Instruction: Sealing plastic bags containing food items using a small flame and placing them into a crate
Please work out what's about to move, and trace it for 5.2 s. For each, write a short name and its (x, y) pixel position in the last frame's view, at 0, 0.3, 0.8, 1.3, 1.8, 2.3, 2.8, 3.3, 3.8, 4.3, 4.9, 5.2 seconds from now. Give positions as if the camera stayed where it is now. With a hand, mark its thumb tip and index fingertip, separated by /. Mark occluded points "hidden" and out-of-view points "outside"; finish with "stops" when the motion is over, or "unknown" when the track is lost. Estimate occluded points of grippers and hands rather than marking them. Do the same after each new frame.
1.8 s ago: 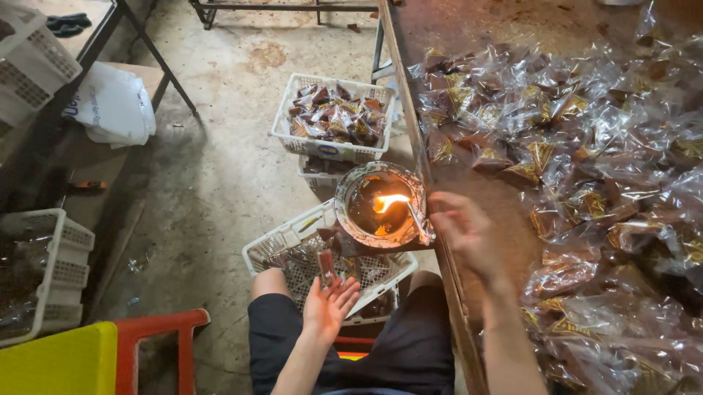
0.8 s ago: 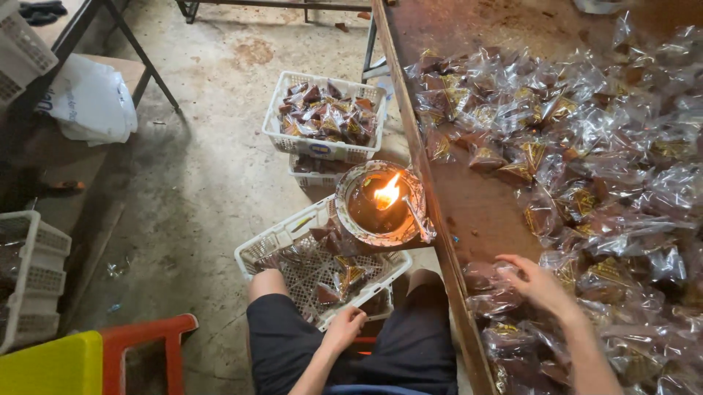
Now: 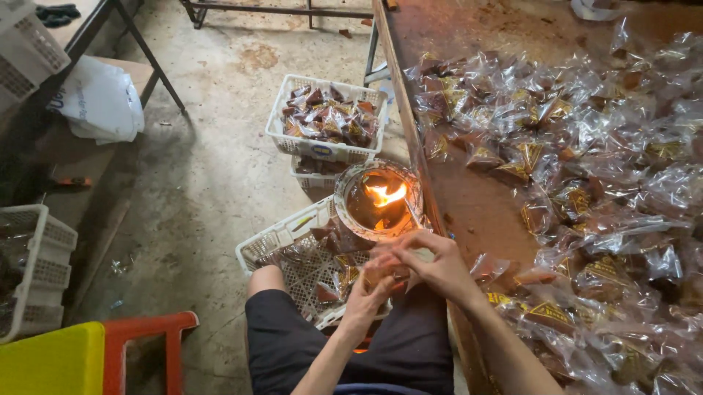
clear bag with brown triangular sweet: (382, 272) (348, 266) (353, 259) (354, 269) (347, 269) (347, 270) (353, 273) (374, 297) (375, 308) (361, 280) (360, 280) (356, 266)
left hand: (392, 279)/(391, 268) (348, 257)/(344, 244) (359, 269)/(334, 238) (351, 266)/(346, 264) (331, 264)/(330, 278) (342, 268)/(344, 270) (347, 274)/(346, 272) (373, 288)/(380, 291) (374, 308)/(374, 318) (357, 279)/(363, 281) (366, 279)/(363, 277) (350, 253)/(349, 249)
right hand: (395, 253)/(397, 256) (357, 250)/(358, 251) (367, 255)/(374, 260) (368, 248)/(373, 249) (359, 244)/(366, 254) (353, 256)/(372, 262) (361, 253)/(374, 260) (372, 244)/(368, 242) (362, 289)/(365, 289) (372, 254)/(376, 254) (377, 266)/(363, 258) (377, 246)/(381, 243)

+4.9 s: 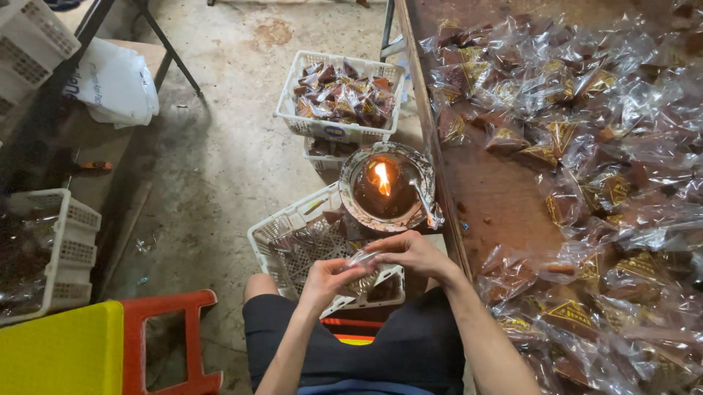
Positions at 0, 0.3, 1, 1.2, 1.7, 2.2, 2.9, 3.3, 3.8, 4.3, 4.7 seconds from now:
clear bag with brown triangular sweet: (360, 272) (358, 257) (361, 256) (390, 227) (370, 266) (350, 260) stops
clear bag with brown triangular sweet: (506, 276) (506, 276) (506, 276) (506, 276) (506, 276) (506, 276) (498, 282) (430, 304) (386, 317) (379, 304) (380, 361)
left hand: (367, 272)/(364, 269) (351, 244)/(350, 239) (336, 228)/(352, 221) (345, 241)/(362, 236) (364, 248)/(375, 239) (345, 282)/(354, 276) (398, 302)/(407, 302) (402, 308)/(407, 286) (382, 304)/(389, 294) (383, 316)/(381, 296) (388, 355)/(371, 363)
right hand: (377, 260)/(363, 251) (379, 237)/(384, 234) (355, 250)/(364, 269) (387, 206)/(386, 221) (367, 236)/(360, 217) (495, 309)/(506, 255) (476, 288)/(494, 258) (434, 298)/(436, 278) (393, 334)/(393, 302) (403, 303)/(403, 302) (378, 320)/(370, 333)

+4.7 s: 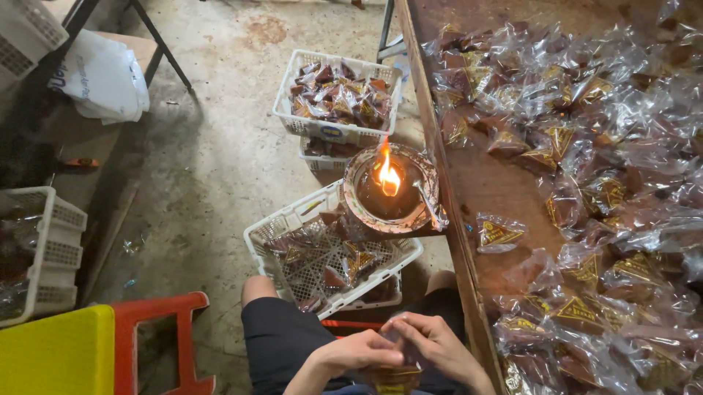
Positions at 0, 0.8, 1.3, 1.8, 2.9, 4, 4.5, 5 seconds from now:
clear bag with brown triangular sweet: (395, 364) (387, 336) (389, 308) (375, 264) (319, 236) hidden hidden hidden
clear bag with brown triangular sweet: (499, 233) (499, 233) (499, 233) (499, 233) (496, 241) (389, 296) (392, 325) (393, 328)
left hand: (402, 358)/(384, 367) (397, 334)/(398, 334) (389, 303)/(390, 294) (354, 270)/(373, 268) (341, 275)/(369, 280) (388, 292)/(392, 290) (388, 308)/(387, 318) (392, 313)/(398, 316)
right hand: (394, 324)/(385, 337) (418, 316)/(419, 301) (404, 291)/(418, 301) (381, 231)/(372, 240) (510, 276)/(496, 228) (414, 286)/(421, 275) (397, 320)/(409, 293) (403, 315)/(404, 316)

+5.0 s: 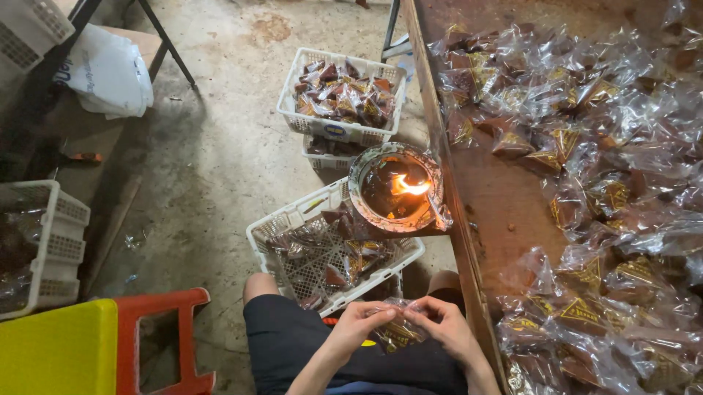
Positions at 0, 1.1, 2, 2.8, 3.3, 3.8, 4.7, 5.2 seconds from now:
clear bag with brown triangular sweet: (398, 327) (390, 324) (384, 296) (386, 282) (386, 266) (347, 253) (357, 266) (357, 266)
clear bag with brown triangular sweet: (531, 275) (531, 275) (531, 275) (531, 275) (531, 275) (531, 275) (399, 322) (397, 321)
left hand: (396, 312)/(402, 315) (389, 326)/(396, 327) (375, 284)/(381, 282) (358, 268)/(365, 259) (367, 273)/(379, 280) (338, 275)/(367, 274) (384, 284)/(405, 292) (398, 301)/(382, 302)
right hand: (406, 314)/(407, 315) (425, 303)/(427, 275) (410, 290)/(409, 277) (378, 263)/(374, 276) (388, 229)/(369, 256) (470, 283)/(469, 264) (430, 330)/(430, 335) (434, 308)/(425, 311)

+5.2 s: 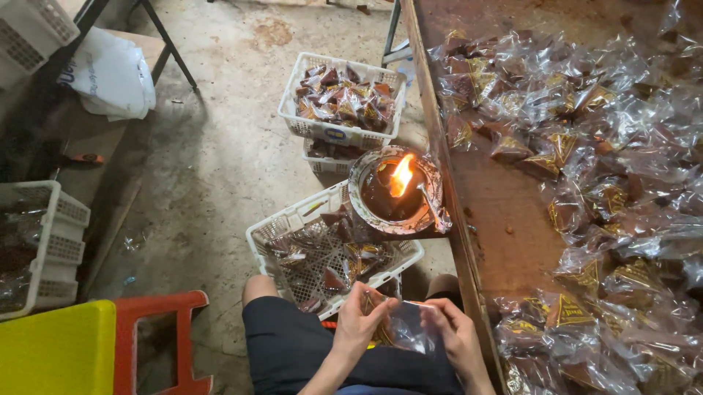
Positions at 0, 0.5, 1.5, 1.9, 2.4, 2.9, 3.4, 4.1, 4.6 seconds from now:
clear bag with brown triangular sweet: (393, 320) (392, 373) (386, 304) (393, 301) (392, 230) (370, 279) (326, 247) hidden hidden
clear bag with brown triangular sweet: (571, 313) (571, 313) (571, 313) (571, 313) (571, 313) (571, 313) (571, 313) (550, 282) (400, 296)
left hand: (394, 301)/(378, 302) (401, 372)/(401, 377) (382, 290)/(385, 289) (378, 286)/(395, 279) (348, 268)/(366, 253) (357, 268)/(367, 258) (338, 281)/(368, 285) (369, 292)/(387, 297) (390, 296)/(393, 298)
right hand: (430, 308)/(421, 311) (395, 328)/(401, 342) (416, 300)/(413, 287) (393, 292)/(388, 304) (387, 223)/(380, 232) (366, 276)/(357, 280) (514, 306)/(517, 292) (546, 299)/(564, 271) (440, 296)/(446, 288)

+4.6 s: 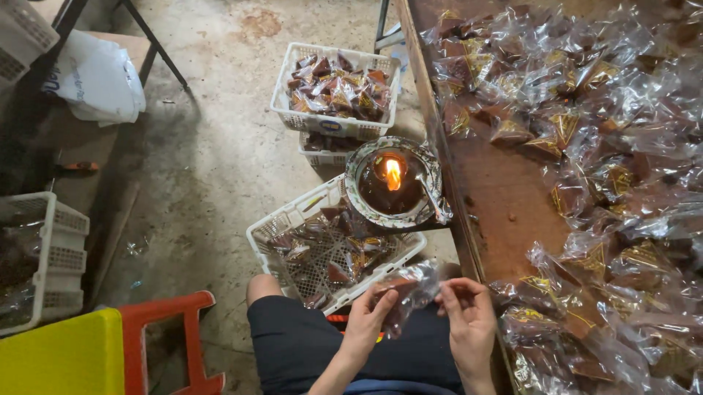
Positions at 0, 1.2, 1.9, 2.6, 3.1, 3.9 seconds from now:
clear bag with brown triangular sweet: (404, 292) (401, 314) (402, 334) (400, 331) (392, 290) (387, 235)
left hand: (394, 293)/(398, 294) (383, 295)/(387, 295) (396, 316)/(403, 312) (401, 328)/(402, 334) (384, 282)/(385, 271) (368, 262)/(391, 265)
right hand: (445, 291)/(450, 282) (423, 301)/(428, 311) (409, 314)/(399, 315) (419, 307)/(415, 282) (405, 268)/(413, 282) (394, 201)/(383, 212)

